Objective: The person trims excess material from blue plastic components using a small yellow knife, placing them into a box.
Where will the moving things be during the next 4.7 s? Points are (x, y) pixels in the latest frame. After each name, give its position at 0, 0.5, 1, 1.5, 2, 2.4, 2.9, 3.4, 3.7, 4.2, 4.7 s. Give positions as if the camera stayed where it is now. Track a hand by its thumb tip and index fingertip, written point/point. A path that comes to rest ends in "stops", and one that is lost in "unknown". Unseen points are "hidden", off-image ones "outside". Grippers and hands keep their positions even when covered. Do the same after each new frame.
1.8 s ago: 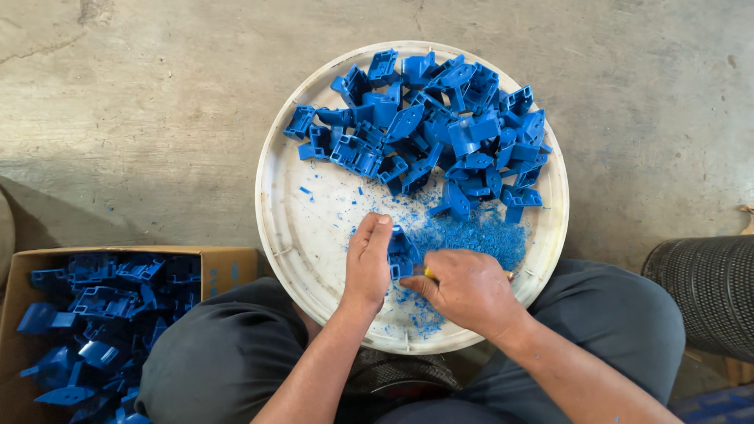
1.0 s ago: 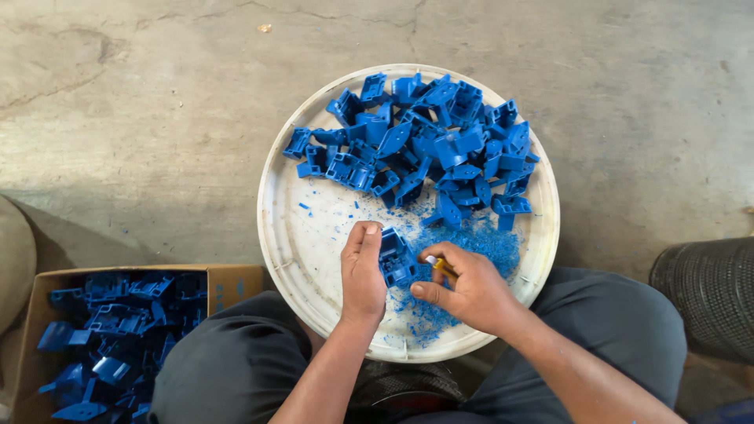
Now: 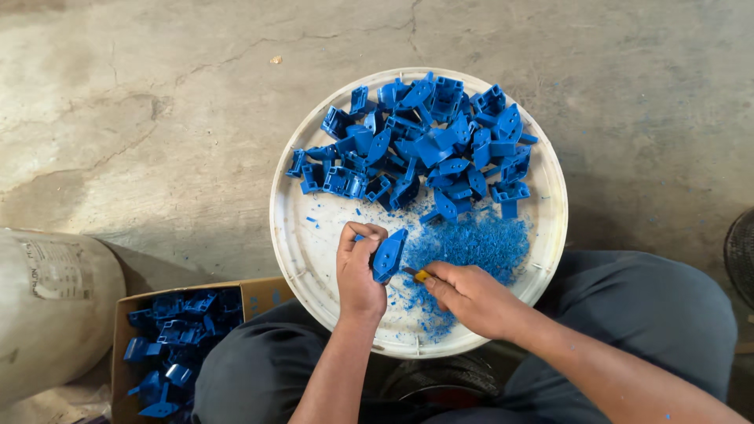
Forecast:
blue plastic component: (388, 254) (403, 265) (396, 270) (398, 267) (393, 267) (398, 270) (399, 264) (388, 257) (396, 261) stops
small yellow knife: (423, 277) (421, 281) (420, 285) (413, 288) (418, 296) (418, 292) (419, 289) (424, 264) (419, 272) (412, 282) (417, 274)
left hand: (372, 240)/(372, 241) (391, 249)/(387, 252) (384, 253)/(380, 255) (383, 252)/(381, 254) (379, 251)/(376, 252) (383, 253)/(379, 250) (386, 245)/(382, 237) (376, 238)/(375, 239) (384, 245)/(381, 247) stops
right hand: (426, 284)/(422, 282) (422, 289)/(421, 282) (422, 298)/(417, 292) (420, 304)/(414, 284) (419, 310)/(425, 304) (420, 304)/(419, 292) (425, 300)/(429, 300) (430, 278)/(431, 281) (423, 283)/(433, 292) (417, 292)/(422, 303) (422, 292)/(418, 277)

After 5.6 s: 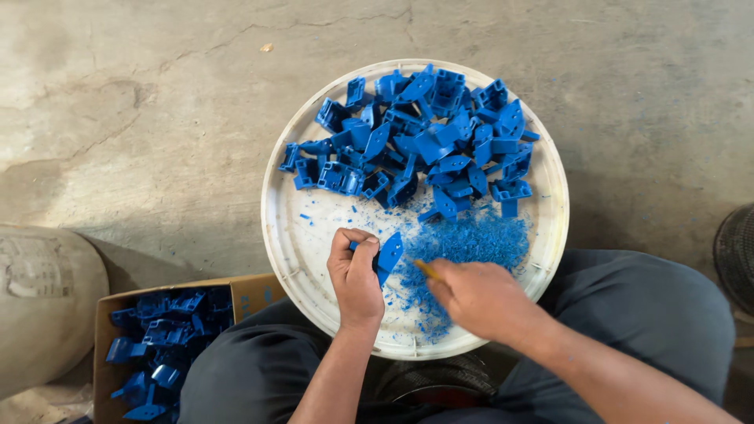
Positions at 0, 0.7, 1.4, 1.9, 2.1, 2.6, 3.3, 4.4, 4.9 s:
blue plastic component: (388, 257) (407, 255) (409, 273) (411, 275) (409, 275) (409, 271) stops
small yellow knife: (426, 270) (456, 268) (443, 282) (437, 284) (435, 285) (437, 280) (439, 273) stops
left hand: (372, 241)/(370, 247) (382, 239)/(403, 231) (433, 313)/(427, 263) (430, 310)/(431, 268) (432, 305)/(428, 270) (438, 297)/(427, 264) (444, 286)/(423, 257) (437, 297)/(420, 254) (438, 288)/(423, 254)
right hand: (429, 282)/(431, 274) (432, 254)/(435, 267) (441, 290)/(443, 276) (435, 295)/(443, 282) (437, 294)/(439, 280) (440, 291)/(440, 276) (446, 286)/(436, 268) (440, 283)/(440, 270) (441, 282)/(440, 267)

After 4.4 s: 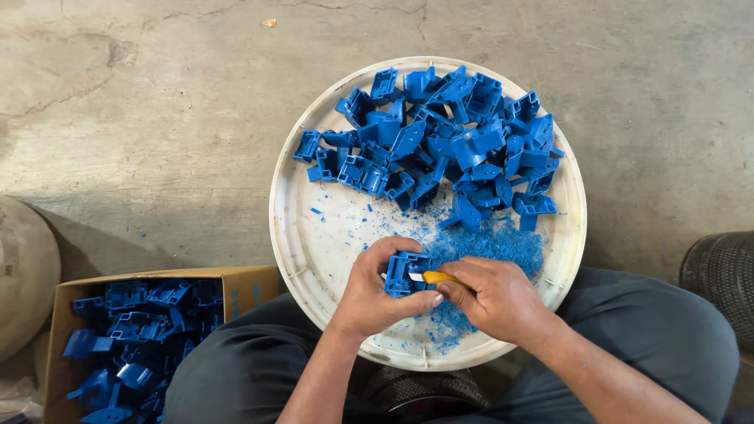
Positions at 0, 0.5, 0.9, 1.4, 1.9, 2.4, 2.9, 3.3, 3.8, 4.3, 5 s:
left hand: (437, 301)/(421, 256) (440, 293)/(424, 256) (427, 283)/(415, 251) (425, 286)/(422, 254) (425, 288)/(423, 255) (426, 288)/(422, 258) (442, 285)/(418, 253) (445, 288)/(418, 252) (449, 288)/(422, 255) (441, 281)/(420, 254) (439, 287)/(417, 251)
right hand: (438, 288)/(437, 273) (438, 286)/(436, 270) (444, 276)/(440, 269) (441, 277)/(445, 276) (442, 277)/(449, 280) (439, 281)/(439, 268) (443, 279)/(432, 250) (440, 271)/(443, 278) (443, 279)/(436, 275) (438, 279)/(437, 277) (442, 281)/(434, 261)

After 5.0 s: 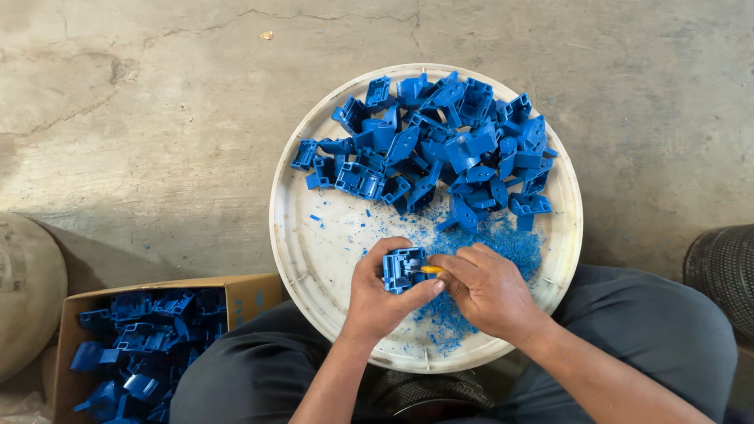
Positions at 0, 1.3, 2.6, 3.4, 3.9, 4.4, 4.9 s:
small yellow knife: (431, 270) (431, 272) (429, 285) stops
left hand: (438, 287)/(415, 253) (435, 287)/(417, 252) (431, 300)/(421, 265) (429, 306)/(422, 265) (430, 309)/(424, 266) (431, 308)/(424, 265) (434, 300)/(421, 264)
right hand: (441, 281)/(433, 262) (437, 281)/(432, 258) (436, 287)/(432, 288) (435, 293)/(434, 271) (434, 296)/(435, 278) (435, 298)/(434, 278) (434, 290)/(433, 274)

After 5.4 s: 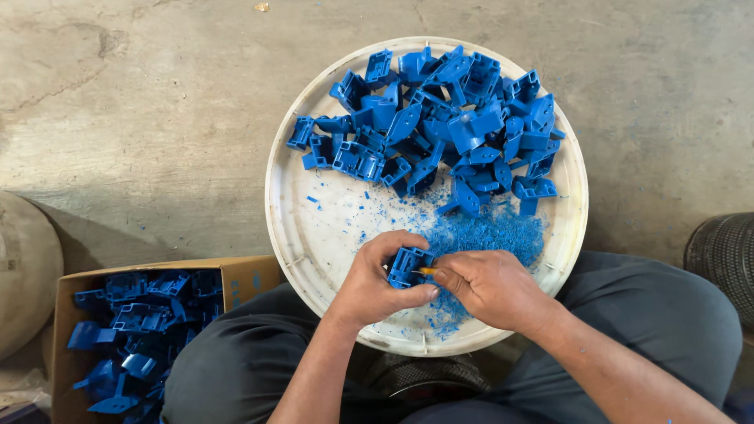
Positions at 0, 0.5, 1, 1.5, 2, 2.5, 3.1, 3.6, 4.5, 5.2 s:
blue plastic component: (409, 266) (407, 267) (385, 266) (375, 290) (401, 346) (440, 311) (427, 277) (412, 280) (418, 283) (434, 306)
small yellow knife: (429, 271) (427, 278) (460, 248) (459, 294) (472, 287) (491, 299) (479, 296) (461, 297) (475, 291) (500, 302)
left hand: (435, 296)/(425, 251) (433, 299)/(425, 254) (421, 306)/(398, 247) (389, 315)/(378, 273) (425, 358)/(414, 324) (438, 312)/(453, 270) (411, 276)/(412, 245) (413, 266)/(416, 256) (425, 271)/(426, 260) (431, 277)/(437, 284)
right hand: (436, 276)/(436, 272) (434, 285)/(433, 278) (460, 259)/(452, 250) (442, 302)/(441, 283) (457, 309)/(448, 293) (464, 320)/(463, 276) (456, 293)/(448, 265) (427, 323)/(432, 284) (463, 301)/(453, 274) (448, 315)/(447, 305)

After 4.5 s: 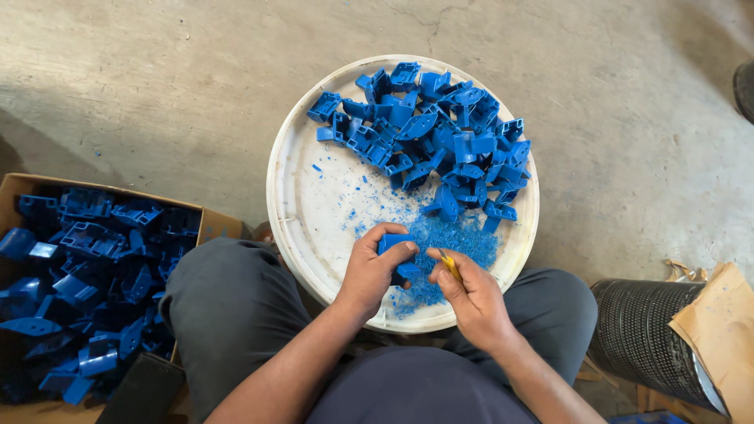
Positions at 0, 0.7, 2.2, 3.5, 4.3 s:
blue plastic component: (399, 256) (405, 280) (390, 251) (406, 275) (401, 273)
small yellow knife: (451, 267) (481, 273) (428, 280) (433, 278) (429, 286)
left hand: (410, 245)/(409, 237) (409, 253)/(412, 261) (411, 255)/(404, 235) (412, 258)/(407, 247) (412, 258)/(406, 249)
right hand: (441, 274)/(432, 252) (433, 281)/(432, 272) (431, 268)/(430, 280) (401, 291)/(433, 285) (402, 287)/(418, 297)

